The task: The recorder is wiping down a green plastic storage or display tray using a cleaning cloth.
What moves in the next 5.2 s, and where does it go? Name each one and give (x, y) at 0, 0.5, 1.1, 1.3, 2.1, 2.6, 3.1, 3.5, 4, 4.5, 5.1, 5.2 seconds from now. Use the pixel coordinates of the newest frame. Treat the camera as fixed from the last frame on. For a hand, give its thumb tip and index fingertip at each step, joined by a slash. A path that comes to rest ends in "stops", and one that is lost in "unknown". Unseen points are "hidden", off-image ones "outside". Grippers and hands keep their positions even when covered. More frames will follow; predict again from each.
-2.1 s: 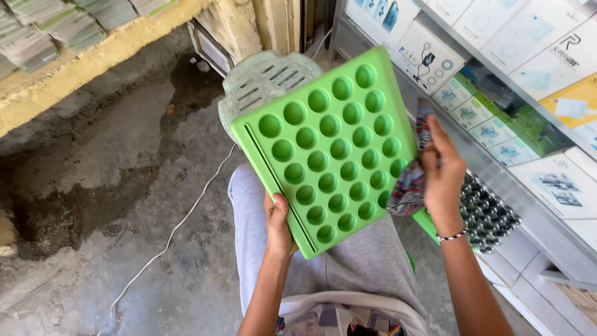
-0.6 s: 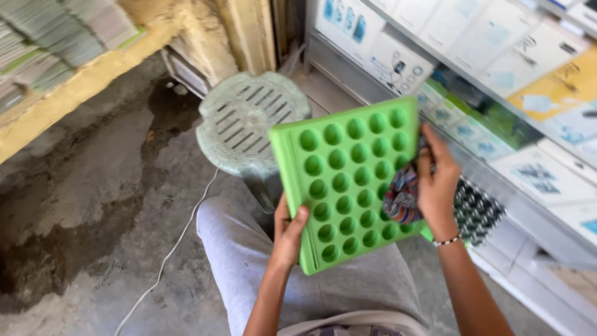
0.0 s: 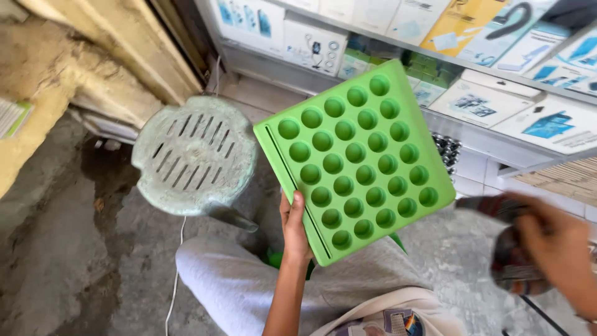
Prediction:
green plastic tray with empty round holes: (354, 162) (324, 180) (298, 130) (303, 125) (381, 75) (389, 66) (411, 98) (386, 80) (369, 80) (388, 86) (359, 81) (314, 79)
multicolored striped cloth: (513, 245) (358, 197) (386, 282) (384, 272) (412, 227) (423, 207) (457, 161) (408, 223) (406, 237) (409, 224) (378, 235) (382, 235)
left hand: (297, 196)/(301, 177) (275, 224)/(277, 201) (264, 220)/(260, 188) (270, 220)/(263, 184) (341, 164)/(322, 133) (360, 143)/(328, 119) (380, 127)/(365, 111) (360, 129)/(342, 113) (332, 139)/(307, 113) (344, 146)/(321, 120) (316, 138)/(298, 118) (267, 150)/(256, 132)
right hand: (528, 221)/(512, 194) (354, 197)/(351, 154) (375, 261)/(377, 243) (373, 253)/(365, 246) (402, 198)/(401, 178) (416, 174)/(413, 169) (418, 191)/(409, 181) (388, 186)/(385, 171) (409, 181)/(389, 171) (400, 194)/(387, 178) (385, 191)/(369, 180) (379, 186)/(360, 181)

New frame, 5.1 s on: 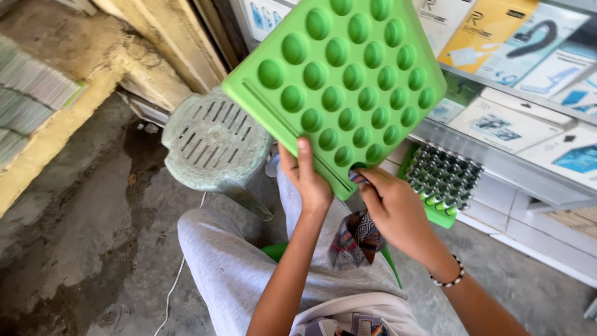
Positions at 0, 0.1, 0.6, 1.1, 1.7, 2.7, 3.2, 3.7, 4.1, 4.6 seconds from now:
green plastic tray with empty round holes: (343, 86) (304, 85) (143, 124) (143, 118) (142, 95) (173, 98) (153, 114) (164, 112) (162, 125) (222, 133)
multicolored striped cloth: (358, 231) (360, 231) (225, 253) (223, 253) (224, 205) (225, 227) (224, 203) (231, 217) (203, 184) (285, 264)
left hand: (302, 137)/(289, 120) (259, 147)/(252, 132) (114, 200)/(118, 182) (139, 203)/(129, 190) (122, 173)/(105, 156) (146, 191)/(130, 175) (126, 200)/(122, 180) (134, 197)/(123, 184) (106, 196)/(124, 166) (137, 181)/(153, 163)
right hand: (367, 190)/(354, 179) (359, 184)/(343, 179) (229, 207)/(201, 199) (213, 199)/(218, 193) (216, 180)/(200, 176) (225, 211)/(210, 197) (230, 204)/(211, 196) (244, 210)/(223, 199) (207, 194)/(181, 199) (207, 235)/(228, 231)

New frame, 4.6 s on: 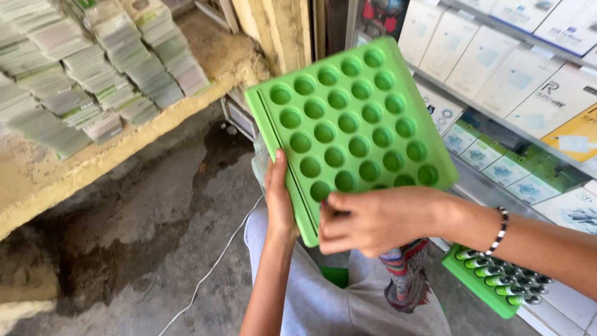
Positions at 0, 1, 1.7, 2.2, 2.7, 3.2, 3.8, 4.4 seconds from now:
green plastic tray with empty round holes: (351, 138) (318, 119) (303, 160) (306, 156) (306, 181) (302, 166) (309, 144) (321, 155)
multicolored striped cloth: (403, 266) (354, 208) (386, 190) (345, 183) (381, 145) (336, 132) (329, 125) (378, 205)
left hand: (276, 154)/(279, 145) (264, 167)/(272, 116) (293, 119)/(274, 80) (317, 128)/(304, 79) (284, 121)/(281, 82) (306, 121)/(304, 78) (301, 128)/(284, 69) (299, 131)/(272, 83)
right hand: (338, 217)/(349, 220) (336, 212)/(333, 198) (375, 157)/(379, 140) (350, 133)/(343, 126) (365, 147)/(356, 139) (344, 149)/(335, 124) (336, 144)/(329, 114) (343, 136)/(334, 114)

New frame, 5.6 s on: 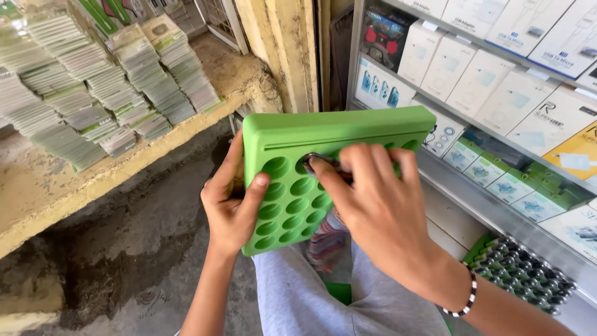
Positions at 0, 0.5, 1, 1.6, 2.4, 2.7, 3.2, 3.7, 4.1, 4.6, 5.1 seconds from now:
green plastic tray with empty round holes: (322, 177) (322, 179) (317, 188) (326, 182) (329, 183) (332, 184) (331, 187) (331, 189) (344, 173) (317, 233) (314, 219)
multicolored striped cloth: (328, 229) (334, 211) (364, 203) (342, 163) (345, 189) (342, 189) (355, 198) (339, 197) (339, 211) (411, 181) (333, 157)
left hand: (263, 181)/(241, 135) (288, 184)/(261, 135) (291, 175)/(264, 129) (295, 178)/(271, 128) (292, 185)/(265, 141) (294, 184)/(267, 143) (293, 189)/(266, 146) (290, 187)/(263, 149) (300, 191)/(268, 159) (293, 172)/(289, 142) (279, 166)/(276, 135)
right hand: (331, 179)/(320, 156) (339, 180)/(325, 160) (357, 176)/(335, 176) (343, 173)/(330, 150) (346, 176)/(330, 155) (343, 191)/(325, 164) (347, 170)/(331, 156) (332, 190)/(325, 161) (333, 188)/(314, 175) (342, 158)/(346, 159) (350, 168)/(337, 175)

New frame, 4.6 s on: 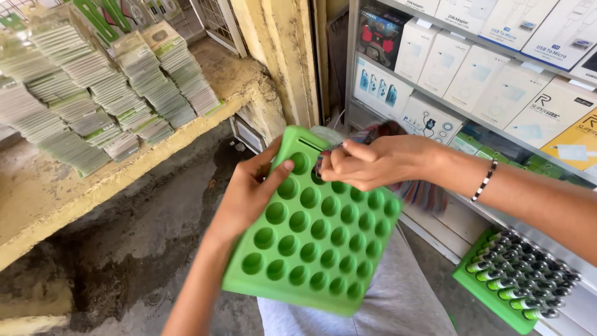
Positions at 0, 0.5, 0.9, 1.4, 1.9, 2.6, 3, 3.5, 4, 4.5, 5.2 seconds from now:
green plastic tray with empty round holes: (312, 226) (309, 213) (312, 209) (307, 203) (322, 206) (326, 198) (339, 196) (328, 208) (324, 206) stops
multicolored striped cloth: (401, 173) (325, 152) (342, 145) (335, 146) (492, 131) (452, 186) (430, 180) (409, 239) (395, 207) (395, 215) (391, 202)
left hand: (288, 168)/(284, 140) (274, 162)/(271, 133) (275, 165)/(267, 129) (276, 171)/(261, 137) (262, 168)/(257, 138) (283, 179)/(265, 141) (221, 231)/(242, 152) (285, 251)/(269, 228) (291, 227)/(265, 204) (292, 213)/(273, 200) (270, 222)/(261, 203)
right hand: (335, 153)/(339, 154) (343, 163)/(330, 170) (329, 174)/(308, 156) (339, 178)/(333, 181) outside/(584, 91) (400, 135)/(391, 113) (445, 139)/(435, 168) (432, 180)/(416, 190) (384, 197)/(378, 186) (357, 204)/(360, 194) (377, 203)/(381, 180)

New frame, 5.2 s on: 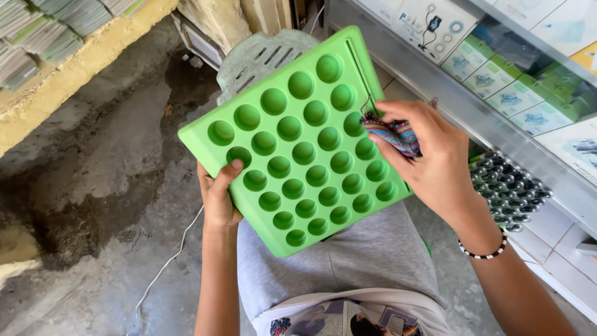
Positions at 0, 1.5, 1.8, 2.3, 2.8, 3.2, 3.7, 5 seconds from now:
green plastic tray with empty round holes: (300, 145) (309, 150) (322, 153) (319, 151) (316, 150) (318, 147) (320, 151) (325, 155)
multicolored striped cloth: (394, 135) (384, 177) (389, 151) (403, 133) (388, 167) (388, 169) (368, 149) (386, 183)
left hand: (235, 166)/(222, 142) (287, 110)/(247, 91) (303, 114)/(265, 92) (296, 118)/(257, 101) (289, 127)/(249, 109) (290, 128)/(248, 112) (290, 130)/(250, 113) (292, 150)/(250, 138)
right hand: (374, 138)/(382, 104) (375, 150)/(362, 145) (366, 146)/(379, 150) (368, 149)/(366, 140) (375, 153)/(378, 140) (361, 152)/(358, 142) (381, 151)/(371, 151) (381, 167)/(368, 158)

